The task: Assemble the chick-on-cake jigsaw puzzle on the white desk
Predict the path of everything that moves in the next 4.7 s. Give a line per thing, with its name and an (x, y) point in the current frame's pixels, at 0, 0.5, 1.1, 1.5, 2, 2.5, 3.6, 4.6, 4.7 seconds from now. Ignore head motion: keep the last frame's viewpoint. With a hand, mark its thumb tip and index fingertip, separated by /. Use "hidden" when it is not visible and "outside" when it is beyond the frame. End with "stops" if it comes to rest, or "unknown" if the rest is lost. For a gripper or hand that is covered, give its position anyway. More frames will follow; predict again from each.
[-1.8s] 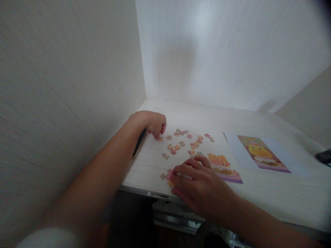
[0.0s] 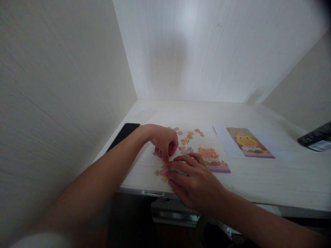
left hand: (170, 165)/(170, 157) (160, 131)/(162, 130) (166, 136)/(167, 135) (170, 140)/(166, 137) (169, 142)/(165, 138) (173, 154)/(169, 147) (175, 143)/(170, 139) (171, 164)/(171, 150) (171, 167)/(170, 151)
right hand: (172, 181)/(166, 177) (174, 179)/(166, 173) (198, 158)/(191, 151) (182, 170)/(179, 166) (190, 169)/(185, 167) (188, 180)/(188, 180) (213, 152)/(207, 144) (190, 140)/(187, 136) (191, 139)/(188, 139)

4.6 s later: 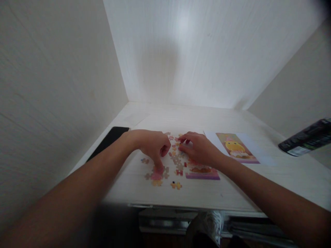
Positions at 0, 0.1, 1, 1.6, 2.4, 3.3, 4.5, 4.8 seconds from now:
yellow puzzle piece: (178, 144) (178, 144) (180, 150) (167, 171) (163, 178) (163, 174) (164, 177) (163, 179)
yellow puzzle piece with black eye: (176, 185) (176, 185) (176, 185) (176, 185) (176, 185) (169, 181) hidden hidden
left hand: (160, 173)/(161, 157) (160, 177)/(160, 158) (158, 182)/(162, 160) (158, 179)/(164, 166) (158, 178)/(162, 161) (159, 173)/(156, 163) (163, 172)/(154, 161) (164, 171)/(154, 161)
right hand: (181, 146)/(178, 142) (181, 145)/(179, 145) (185, 150)/(181, 151) (171, 170)/(164, 169) (168, 175)/(162, 173) (172, 187)/(171, 177) (168, 182)/(165, 182) (168, 184)/(163, 181)

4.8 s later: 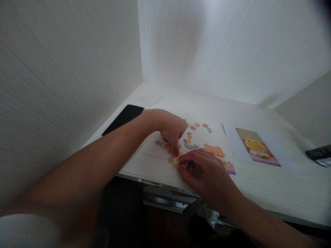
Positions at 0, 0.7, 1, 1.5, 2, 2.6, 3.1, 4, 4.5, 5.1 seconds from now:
yellow puzzle piece: (176, 163) (178, 156) stops
yellow and olive puzzle piece: hidden hidden hidden hidden hidden (204, 124) (197, 125) (195, 122) (196, 119) (199, 116)
left hand: (178, 155)/(169, 144) (162, 134)/(160, 129) (162, 125)/(158, 124) (176, 117)/(173, 119) (177, 119)/(177, 117) (170, 115)/(175, 117) (175, 114)/(180, 115) (189, 121)/(197, 121) (189, 122)/(196, 121) (199, 114)/(200, 115)
right hand: (182, 168)/(178, 164) (213, 135)/(210, 133) (217, 116)/(218, 123) (190, 123)/(185, 119) (195, 121)/(188, 115) (210, 121)/(202, 116) (202, 124)/(197, 119) (204, 125)/(195, 123) (203, 124)/(197, 120) (204, 116)/(202, 110)

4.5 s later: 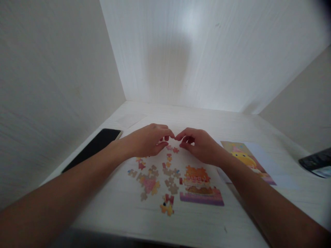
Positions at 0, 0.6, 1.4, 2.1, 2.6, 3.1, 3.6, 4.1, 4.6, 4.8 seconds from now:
yellow and olive puzzle piece: (176, 139) (176, 137) (162, 176) (157, 184) (156, 185) (159, 181) stops
left hand: (166, 144)/(174, 141) (174, 136)/(176, 136) (146, 189)/(147, 173) (144, 188)/(146, 174) (152, 172)/(144, 166) (147, 146)/(141, 146) (155, 138)/(151, 141) (142, 136)/(144, 140) (139, 145)/(143, 140) (142, 145)/(147, 141)
right hand: (182, 144)/(176, 141) (178, 139)/(178, 130) (162, 175)/(161, 173) (158, 180)/(157, 182) (156, 185)/(154, 187) (176, 143)/(175, 144) (201, 153)/(195, 149) (196, 151)/(199, 151) (188, 152)/(189, 149) (188, 144)/(191, 142)

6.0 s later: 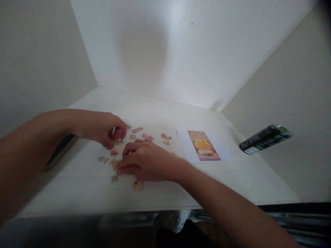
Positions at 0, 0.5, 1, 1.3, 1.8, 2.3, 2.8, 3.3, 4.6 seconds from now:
joined pink hat puzzle section: (121, 170) (127, 167) (121, 167) stops
yellow puzzle piece with small dark mark: (113, 145) (100, 177) (112, 176) (114, 173) (116, 174) (118, 173) (118, 174) (122, 176) hidden
yellow puzzle piece with black eye: (138, 185) (138, 185) (138, 185) (138, 185) (138, 185) (138, 185) (138, 185) (140, 187) (129, 181)
left hand: (116, 144)/(121, 141) (99, 181)/(109, 173) (111, 180)/(115, 174) (112, 178)/(115, 173) (111, 180)/(118, 171) (111, 179)/(118, 172) (111, 183)/(120, 174) (110, 187)/(122, 174) (112, 192)/(125, 179)
right hand: (126, 172)/(122, 172) (130, 177)/(128, 171) (124, 178)/(124, 174) (124, 181)/(122, 176) (125, 180)/(124, 175) (126, 180)/(125, 175) (126, 180)/(125, 176) (143, 193)/(141, 187) (135, 183)/(132, 188)

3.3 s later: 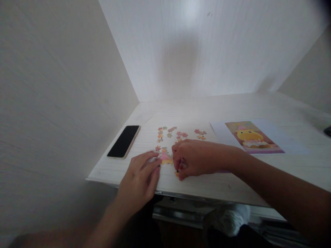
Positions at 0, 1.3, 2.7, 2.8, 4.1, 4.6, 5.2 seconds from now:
yellow puzzle piece with black eye: (179, 174) (169, 167) (170, 165) stops
yellow-orange puzzle piece: (160, 139) (160, 139) (160, 137) (160, 137) (165, 165) stops
left hand: (157, 171)/(164, 161) (159, 174)/(166, 166) (157, 138)/(162, 139) (157, 137)/(160, 140) (166, 168)/(171, 165) (167, 170)/(167, 166) (166, 172)/(168, 168)
right hand: (182, 177)/(180, 172) (175, 169)/(172, 173) (194, 119)/(192, 117) (193, 120)/(191, 118) (173, 165)/(168, 164) (172, 166)/(169, 164) (172, 165)/(170, 166)

